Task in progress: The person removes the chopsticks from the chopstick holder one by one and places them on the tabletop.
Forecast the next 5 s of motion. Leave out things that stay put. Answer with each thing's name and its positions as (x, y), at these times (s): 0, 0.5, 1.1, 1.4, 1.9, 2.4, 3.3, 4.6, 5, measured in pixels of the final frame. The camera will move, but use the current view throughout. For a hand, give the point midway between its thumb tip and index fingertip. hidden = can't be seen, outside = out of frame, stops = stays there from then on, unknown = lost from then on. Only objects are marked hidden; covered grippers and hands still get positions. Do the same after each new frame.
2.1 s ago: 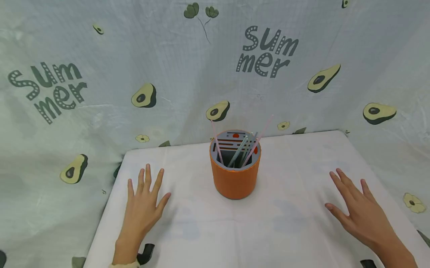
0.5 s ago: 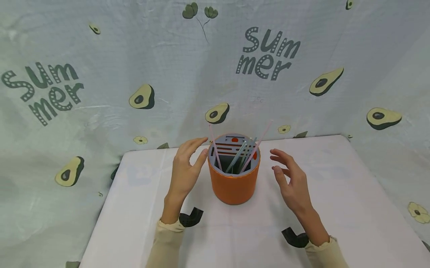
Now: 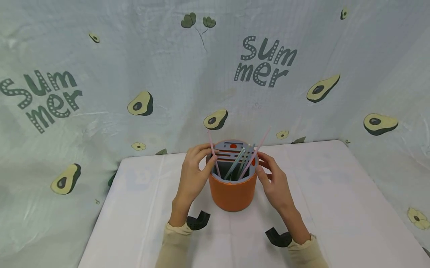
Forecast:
pink straw-like chopstick: (214, 158) (215, 158) (202, 155) (185, 156) (176, 168) (181, 191) (174, 211) stops
left hand: (214, 155) (216, 154) (203, 153) (186, 153) (174, 159) (179, 173) (174, 196) (173, 196) (176, 183)

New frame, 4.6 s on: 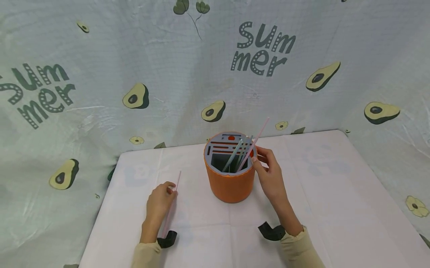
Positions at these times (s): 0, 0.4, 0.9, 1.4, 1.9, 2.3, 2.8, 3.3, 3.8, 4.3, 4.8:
blue straw-like chopstick: (232, 156) (232, 156) (232, 156) (232, 156) (232, 156) (232, 155) (227, 154) (219, 147) (208, 144) (166, 147) (171, 169)
left hand: (172, 190) (174, 177) (193, 160) (219, 162) (231, 159) (229, 157) (226, 153) (218, 144) (207, 140) (159, 139) (161, 152)

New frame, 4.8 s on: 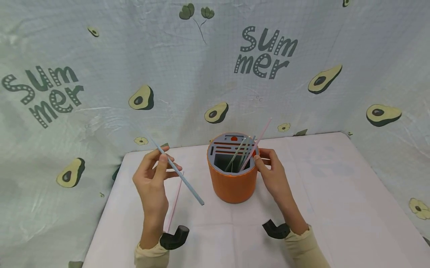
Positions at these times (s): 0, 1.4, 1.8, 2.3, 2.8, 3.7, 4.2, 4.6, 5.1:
blue straw-like chopstick: (175, 168) (188, 200) (187, 202) (186, 201) (186, 194) stops
left hand: (166, 152) (187, 189) (185, 191) (186, 192) (185, 188) (191, 168) (207, 160) (225, 158) (232, 157)

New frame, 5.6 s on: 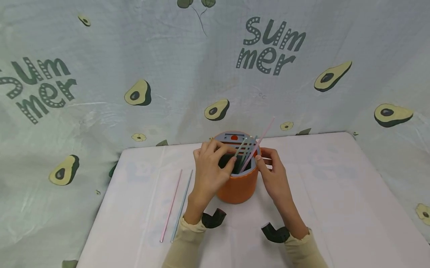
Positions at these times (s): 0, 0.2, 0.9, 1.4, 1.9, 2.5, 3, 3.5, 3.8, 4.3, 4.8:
green straw-like chopstick: (236, 154) (235, 154) (214, 155) (164, 156) (168, 165) (185, 180) (188, 197) (190, 200) (189, 201) (193, 193) (195, 185)
left hand: (233, 156) (233, 156) (213, 155) (159, 153) (155, 146) (184, 164) (188, 185) (189, 191) (189, 192) (189, 192) (187, 176)

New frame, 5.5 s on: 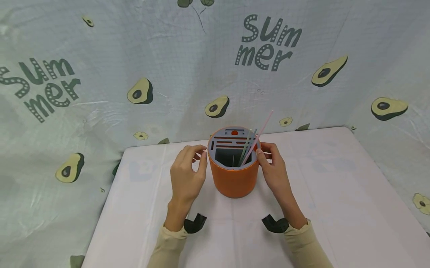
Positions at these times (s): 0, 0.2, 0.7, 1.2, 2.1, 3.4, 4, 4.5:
green straw-like chopstick: (244, 150) (244, 150) (244, 150) (245, 149) (236, 142) (176, 135) (171, 139) (162, 163)
left hand: (202, 151) (213, 149) (237, 147) (244, 147) (235, 139) (176, 131) (171, 140) (162, 148)

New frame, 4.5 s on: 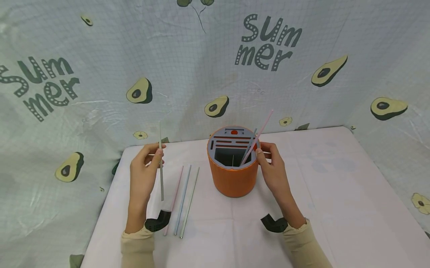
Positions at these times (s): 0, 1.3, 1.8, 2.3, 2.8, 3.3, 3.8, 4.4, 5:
green straw-like chopstick: (161, 163) (164, 195) (165, 196) (166, 194) (170, 181) hidden hidden (165, 199) (165, 199)
left hand: (161, 148) (165, 179) (165, 181) (166, 182) (167, 179) (181, 164) (193, 153) (219, 148) (242, 148)

